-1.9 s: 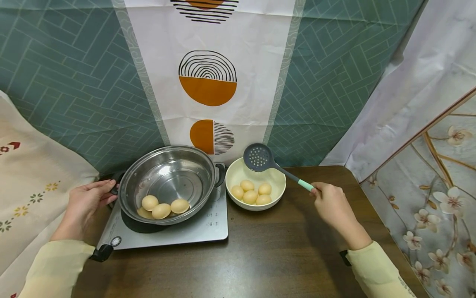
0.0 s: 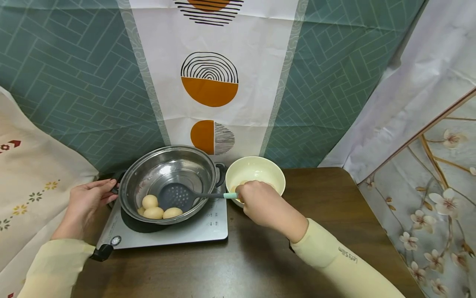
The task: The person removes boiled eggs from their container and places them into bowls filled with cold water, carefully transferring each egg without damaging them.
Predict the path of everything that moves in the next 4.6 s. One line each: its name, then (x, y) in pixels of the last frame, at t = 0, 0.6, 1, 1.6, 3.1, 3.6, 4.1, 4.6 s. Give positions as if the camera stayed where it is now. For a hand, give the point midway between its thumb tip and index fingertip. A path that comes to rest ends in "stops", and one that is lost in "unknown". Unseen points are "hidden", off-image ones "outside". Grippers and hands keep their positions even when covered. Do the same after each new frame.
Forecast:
gray slotted spoon with mint handle: (203, 195) (198, 200) (199, 198) (205, 189) (252, 164) (270, 168) (279, 172) (282, 177)
light brown egg: (173, 214) (163, 210) (164, 204) (170, 191) (220, 158) (247, 160) (258, 164) (263, 171)
right hand: (242, 201) (237, 205) (236, 203) (244, 199) (288, 185) (304, 188) (310, 192) (312, 197)

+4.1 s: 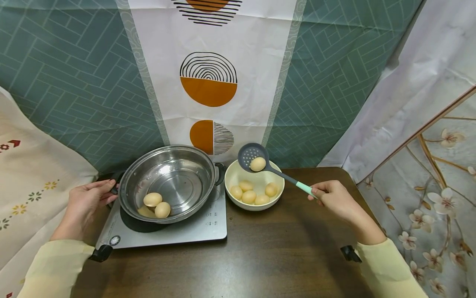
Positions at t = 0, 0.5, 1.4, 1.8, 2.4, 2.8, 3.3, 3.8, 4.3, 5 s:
gray slotted spoon with mint handle: (277, 171) (281, 177) (278, 182) (276, 180) (274, 181) (274, 179) (273, 175) (272, 171) (271, 169) (264, 159)
light brown egg: (257, 164) (262, 170) (258, 176) (252, 175) (246, 176) (245, 175) (245, 175) (235, 181) stops
right hand: (309, 191) (311, 196) (307, 199) (304, 198) (302, 199) (301, 198) (301, 195) (300, 191) (300, 188) (295, 181)

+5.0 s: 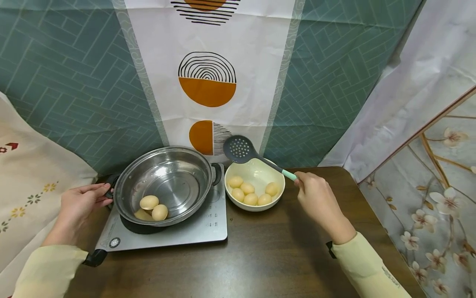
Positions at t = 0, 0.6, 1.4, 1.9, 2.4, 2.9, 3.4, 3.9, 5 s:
gray slotted spoon with mint handle: (264, 160) (228, 153) (197, 180) (194, 190) (190, 198) (190, 202) (191, 202) (201, 187) (217, 169)
light brown egg: (160, 213) (160, 213) (160, 213) (160, 213) (167, 215) (157, 215) (153, 209) (165, 187) (185, 163)
right hand: (295, 181) (263, 173) (235, 189) (235, 194) (231, 200) (229, 209) (229, 210) (234, 201) (251, 190)

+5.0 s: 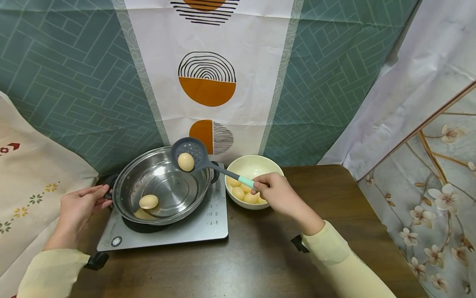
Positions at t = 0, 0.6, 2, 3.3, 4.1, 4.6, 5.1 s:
gray slotted spoon with mint handle: (217, 168) (231, 164) (275, 175) (278, 177) (275, 175) (275, 170) (276, 168)
light brown egg: (186, 162) (207, 156) (257, 166) (253, 175) (249, 174) (249, 170) (249, 170)
right hand: (251, 189) (264, 186) (303, 195) (306, 196) (303, 193) (304, 189) (305, 187)

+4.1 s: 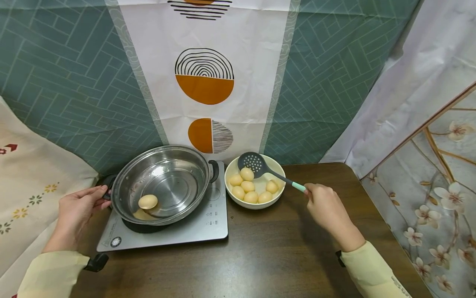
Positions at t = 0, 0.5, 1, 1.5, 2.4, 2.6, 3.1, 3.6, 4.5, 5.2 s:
gray slotted spoon with mint handle: (275, 174) (275, 170) (276, 167) (276, 167) (252, 155) (237, 154) (207, 168) (198, 179) (180, 199) (185, 203)
light brown egg: (148, 202) (148, 202) (148, 202) (148, 202) (148, 202) (148, 202) (148, 202) (148, 202) (153, 214) (159, 213)
right hand: (304, 193) (305, 189) (305, 186) (305, 187) (284, 176) (270, 174) (244, 184) (227, 191) (213, 208) (221, 208)

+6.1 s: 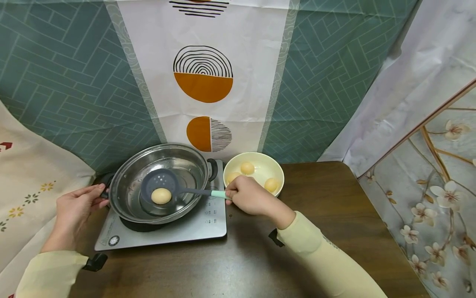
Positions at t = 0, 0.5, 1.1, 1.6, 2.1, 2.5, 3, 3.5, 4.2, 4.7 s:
gray slotted spoon with mint handle: (190, 190) (197, 181) (214, 172) (231, 165) (248, 161) (260, 162) (272, 168) (281, 174) (280, 178) (279, 179)
light brown egg: (161, 196) (168, 184) (185, 172) (204, 161) (221, 155) (233, 156) (248, 161) (256, 170) (256, 177) (257, 178)
right hand: (225, 198) (232, 193) (248, 187) (266, 183) (281, 181) (291, 183) (303, 189) (310, 195) stops

